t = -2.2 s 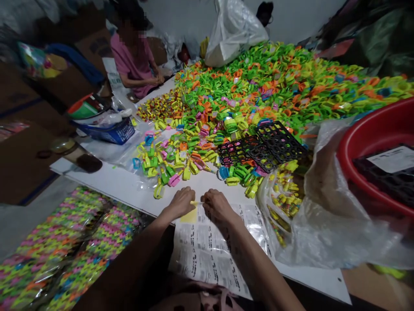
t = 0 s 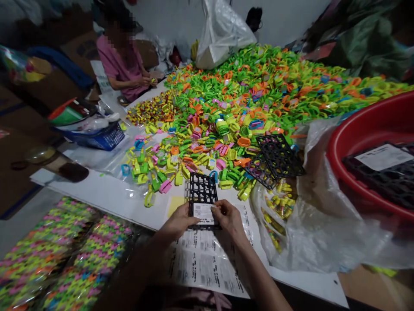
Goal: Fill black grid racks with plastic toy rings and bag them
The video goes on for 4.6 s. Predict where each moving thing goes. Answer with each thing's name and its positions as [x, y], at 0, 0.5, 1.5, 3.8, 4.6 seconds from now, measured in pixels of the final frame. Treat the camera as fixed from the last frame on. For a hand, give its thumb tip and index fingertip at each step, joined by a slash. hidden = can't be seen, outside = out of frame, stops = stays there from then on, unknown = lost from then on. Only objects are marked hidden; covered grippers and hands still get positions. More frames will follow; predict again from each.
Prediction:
sheet of sticker labels: [207, 251] [207, 251] [203, 256] [220, 242] [211, 242]
black grid rack: [203, 200] [289, 171] [390, 169] hidden hidden
white sticker label: [204, 213] [278, 181] [384, 153] hidden hidden
left hand: [204, 222]/[204, 207] [203, 214]/[200, 196] [201, 210]/[199, 207] [226, 221]/[227, 205] [220, 206]/[218, 205]
right hand: [212, 206]/[213, 208] [301, 182]/[286, 178] [208, 205]/[204, 203] [247, 206]/[239, 200] [294, 204]/[289, 201]

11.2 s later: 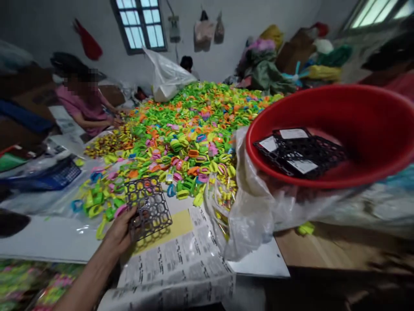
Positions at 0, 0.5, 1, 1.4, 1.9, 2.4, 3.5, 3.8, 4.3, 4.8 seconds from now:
sheet of sticker labels: [171, 263] [171, 263] [171, 263] [184, 267] stops
black grid rack: [148, 209] [147, 178] [154, 171] [153, 173] [153, 173] [153, 173] [153, 173] [147, 172] [145, 161] [284, 142]
black grid rack: hidden [197, 165] [220, 159] [227, 172] stops
white sticker label: hidden hidden hidden hidden hidden hidden [154, 182] [157, 178] [151, 171] [284, 142]
left hand: [136, 208]/[137, 207] [138, 177]/[139, 177] [145, 172]/[142, 165] [187, 221]/[185, 214] [183, 226]/[186, 215] [180, 228]/[184, 219] [143, 198]/[145, 191] [151, 191]/[157, 181] [146, 186]/[155, 177] [177, 210]/[177, 204]

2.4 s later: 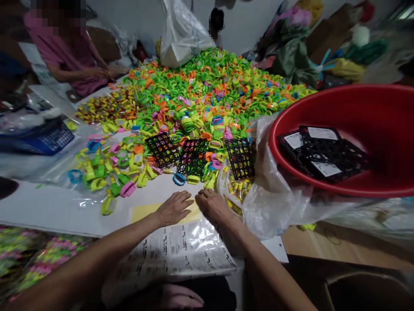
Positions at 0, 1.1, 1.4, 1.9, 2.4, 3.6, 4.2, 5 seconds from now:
sheet of sticker labels: [178, 246] [178, 246] [178, 246] [178, 246] [178, 246] [177, 251] [173, 240] [190, 226]
black grid rack: [162, 149] [162, 149] [155, 148] [161, 136] [337, 140] hidden hidden hidden
white sticker label: hidden [163, 160] [165, 156] [165, 148] [328, 140] [328, 140] [328, 140] hidden
left hand: [188, 210]/[193, 202] [153, 177]/[154, 169] [158, 169]/[165, 159] [159, 164]/[170, 156] [188, 193]/[186, 186] [114, 274]/[104, 255] [136, 216]/[128, 192] [136, 215]/[140, 191]
right hand: [201, 202]/[198, 201] [169, 155]/[170, 155] [169, 153]/[167, 153] [173, 141]/[172, 142] [325, 145]/[336, 133] unknown

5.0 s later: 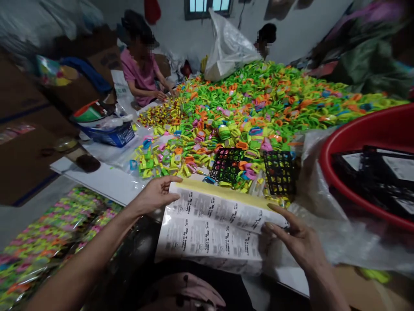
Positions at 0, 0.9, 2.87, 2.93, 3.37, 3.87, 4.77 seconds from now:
sheet of sticker labels: [217, 226] [213, 252] [204, 220] [204, 220] [204, 220] [204, 220] [203, 235]
black grid rack: [226, 165] [226, 165] [225, 158] [223, 157] [244, 158] [397, 167] [397, 167]
white sticker label: hidden hidden [221, 166] [220, 166] [239, 171] [398, 156] [398, 156]
left hand: [183, 197]/[184, 181] [192, 194]/[182, 201] [221, 170]/[218, 166] [222, 168]/[218, 166] [236, 163]/[234, 172] [188, 203]/[198, 187] [195, 188]/[190, 193]
right hand: [268, 222]/[269, 208] [230, 204]/[225, 197] [228, 165]/[228, 167] [229, 164]/[228, 166] [251, 168]/[253, 160] [281, 178]/[276, 171] [195, 195]/[191, 187]

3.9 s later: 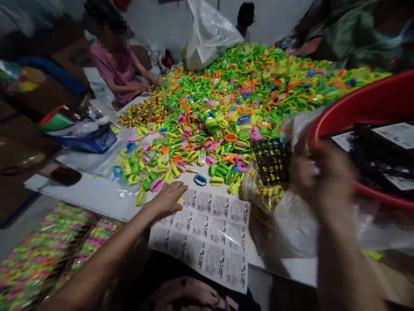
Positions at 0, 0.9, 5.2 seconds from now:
sheet of sticker labels: [204, 233] [196, 240] [193, 241]
left hand: [179, 206]/[187, 188] [182, 192]/[179, 197] [180, 207]/[183, 205]
right hand: [270, 170]/[265, 163] [184, 198]/[179, 190] [256, 125]/[260, 131]

